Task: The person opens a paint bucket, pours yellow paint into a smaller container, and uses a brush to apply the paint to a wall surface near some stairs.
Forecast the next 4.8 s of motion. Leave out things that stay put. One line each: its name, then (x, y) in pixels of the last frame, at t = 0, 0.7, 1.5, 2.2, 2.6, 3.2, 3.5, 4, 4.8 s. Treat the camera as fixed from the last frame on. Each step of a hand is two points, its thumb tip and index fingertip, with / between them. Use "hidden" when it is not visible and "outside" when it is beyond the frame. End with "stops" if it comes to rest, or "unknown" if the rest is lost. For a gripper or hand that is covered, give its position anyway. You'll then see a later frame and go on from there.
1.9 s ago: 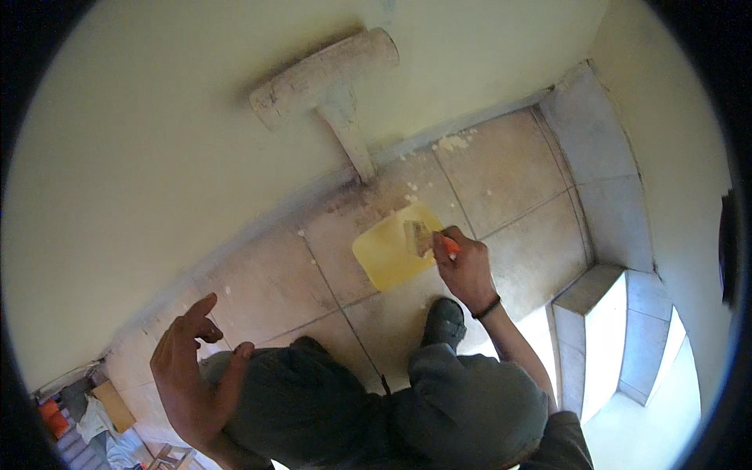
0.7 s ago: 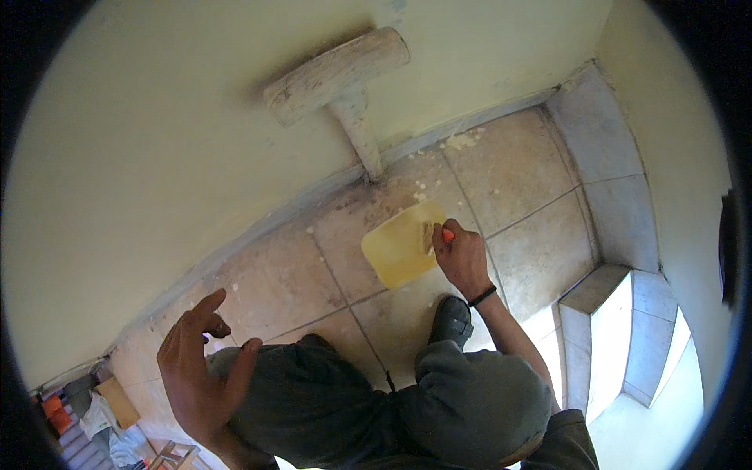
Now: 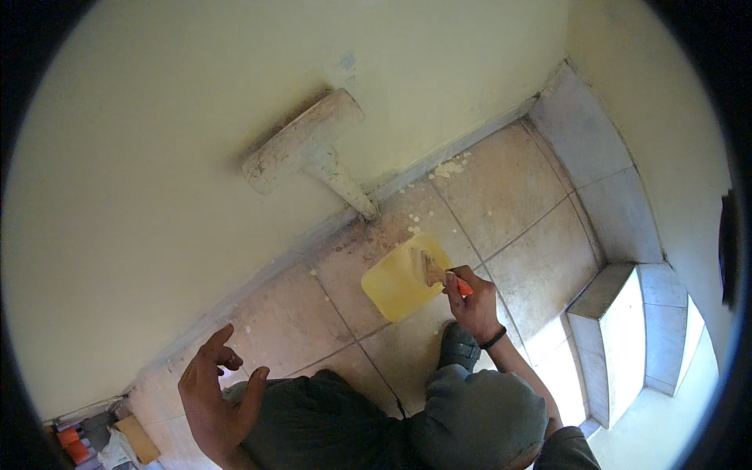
paintbrush with orange handle: (435, 273) (436, 274) (441, 281) (411, 192) (420, 191) (428, 200) (420, 200) (417, 189) (425, 188)
right hand: (447, 280)/(451, 279) (466, 267)/(453, 273) (466, 281)/(459, 282) (434, 211)/(422, 200) (448, 219)/(435, 203) (444, 215)/(432, 207) (442, 217)/(430, 209) (441, 202)/(431, 195) (438, 205)/(432, 201)

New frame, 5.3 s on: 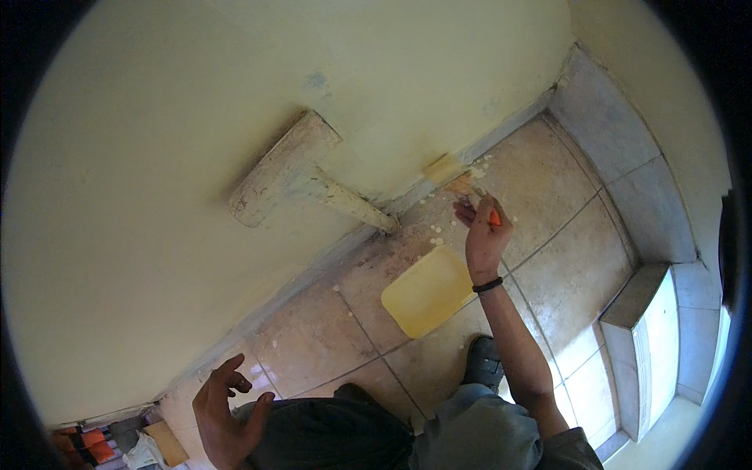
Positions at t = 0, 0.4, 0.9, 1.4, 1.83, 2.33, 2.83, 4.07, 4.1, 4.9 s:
paintbrush with orange handle: (461, 184) (414, 219) (430, 199) (413, 185) (405, 200) (415, 208) (400, 200) (463, 162) (466, 153) (452, 195)
right hand: (480, 198)/(466, 198) (435, 227)/(429, 224) (472, 222)/(452, 211) (473, 226)/(444, 202) (446, 229)/(432, 216) (460, 240)/(447, 230) (447, 237)/(435, 225) (499, 180)/(485, 172) (510, 176)/(492, 166) (474, 206)/(463, 203)

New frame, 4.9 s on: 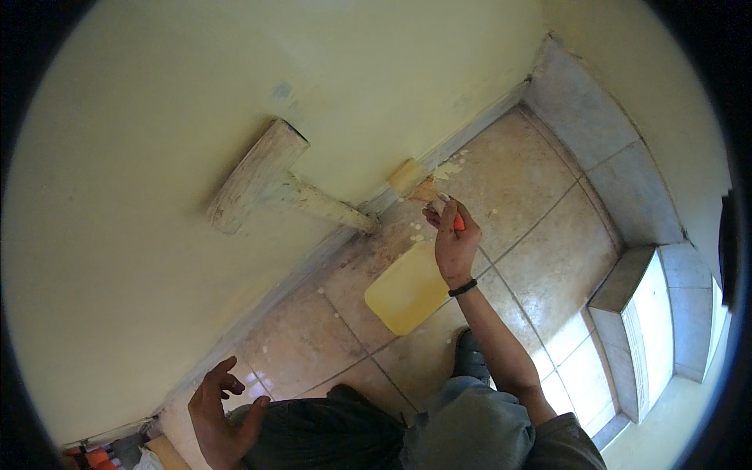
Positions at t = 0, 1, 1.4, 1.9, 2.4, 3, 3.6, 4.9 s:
paintbrush with orange handle: (425, 192) (434, 173) (430, 181) (462, 161) (403, 210) (492, 104) (478, 112) outside
left hand: (260, 403)/(230, 362) (258, 398)/(232, 357) (257, 399)/(232, 357) (257, 399)/(230, 359) (257, 404)/(231, 361) (258, 401)/(231, 361) (259, 399)/(230, 361) (268, 418)/(226, 383)
right hand: (448, 201)/(438, 199) (459, 180)/(450, 180) (454, 190)/(444, 190) (479, 175)/(472, 174) (426, 219)/(420, 218) (533, 129)/(511, 128) (530, 143)/(505, 136) outside

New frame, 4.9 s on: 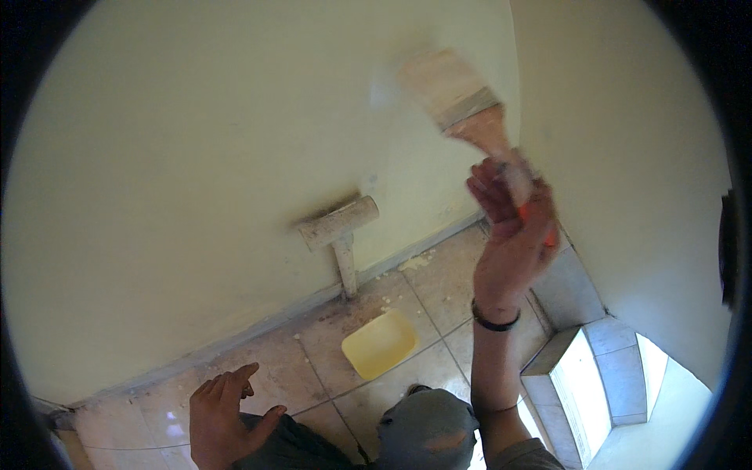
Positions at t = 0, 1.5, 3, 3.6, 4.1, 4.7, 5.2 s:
paintbrush with orange handle: (484, 132) (473, 149) (415, 280) (450, 246) (406, 266) (466, 230) (483, 208)
left hand: (279, 412)/(254, 371) (267, 412)/(244, 370) (276, 400)/(268, 356) (271, 414)/(251, 370) (275, 408)/(264, 359) (292, 390)/(280, 346) (300, 386)/(286, 343)
right hand: (534, 193)/(503, 167) (515, 194)/(489, 173) (426, 288)/(419, 286) (462, 255)/(455, 257) (433, 264)/(422, 273) (479, 236)/(473, 242) (504, 221)/(491, 226)

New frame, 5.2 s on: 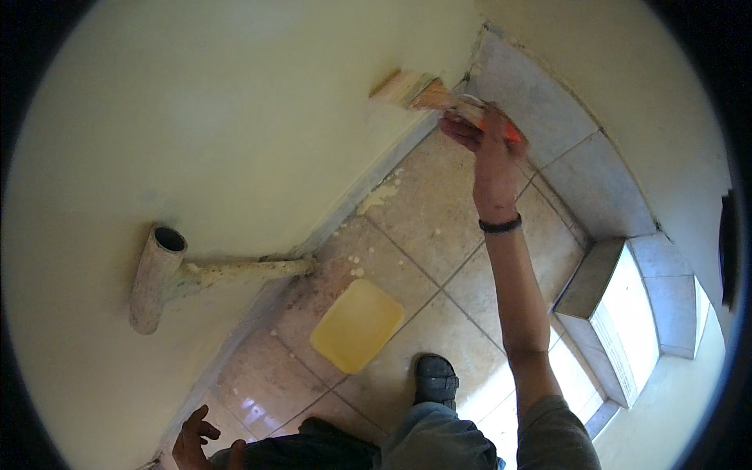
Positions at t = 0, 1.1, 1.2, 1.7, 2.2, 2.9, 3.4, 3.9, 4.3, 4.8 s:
paintbrush with orange handle: (437, 98) (430, 136) (436, 96) (449, 180) (376, 339) (372, 314) (376, 315) (367, 325) (384, 318) (364, 332)
left hand: (239, 441)/(206, 407) (237, 456)/(198, 427) (236, 461)/(196, 432) outside/(211, 443) outside/(195, 454) outside/(190, 453) outside/(191, 451) (283, 400)/(280, 389) (333, 405)/(318, 394) (338, 412)/(315, 399)
right hand: (482, 111)/(462, 123) (466, 138)/(455, 145) (487, 104)/(469, 107) (491, 184)/(476, 190) (392, 321)/(395, 328) (372, 305)/(386, 308) (379, 311)/(388, 310) (378, 317)/(382, 315) (403, 307)/(404, 312) (367, 321)/(377, 323)

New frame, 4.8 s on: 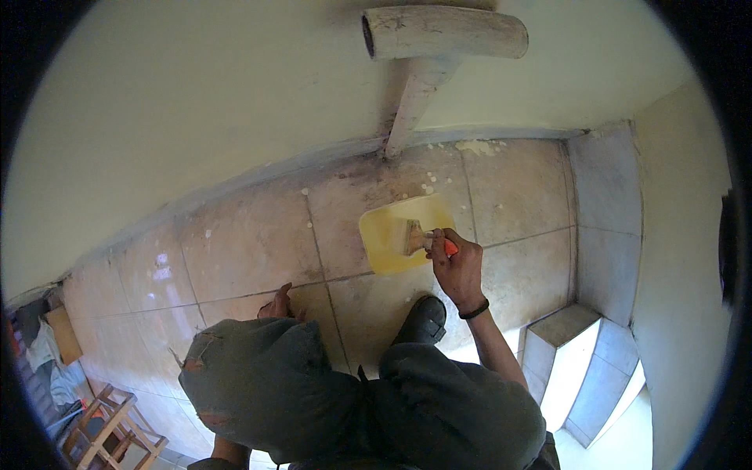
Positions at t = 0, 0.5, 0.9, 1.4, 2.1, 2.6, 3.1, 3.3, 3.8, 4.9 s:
paintbrush with orange handle: (421, 240) (442, 246) (435, 252) (445, 248) (498, 257) (495, 256) (501, 255) (505, 257) (492, 267) (571, 185)
yellow plastic paint container: (407, 234) (407, 234) (405, 233) (415, 229) (474, 234) stops
left hand: (304, 310)/(287, 285) (302, 288)/(295, 282) (372, 241)/(357, 240) (370, 222)/(359, 228) (439, 231)/(425, 237) (437, 239)/(424, 231) (382, 275)/(371, 244) (374, 285)/(369, 246) (363, 280)/(360, 243) (354, 281)/(355, 245)
right hand: (434, 231)/(434, 239) (456, 254)/(452, 249) (440, 260)/(438, 252) (452, 260)/(453, 250) (497, 279)/(503, 268) (499, 270)/(502, 263) (519, 265)/(510, 262) (533, 270)/(517, 269) (519, 282)/(502, 278) (588, 211)/(576, 203)

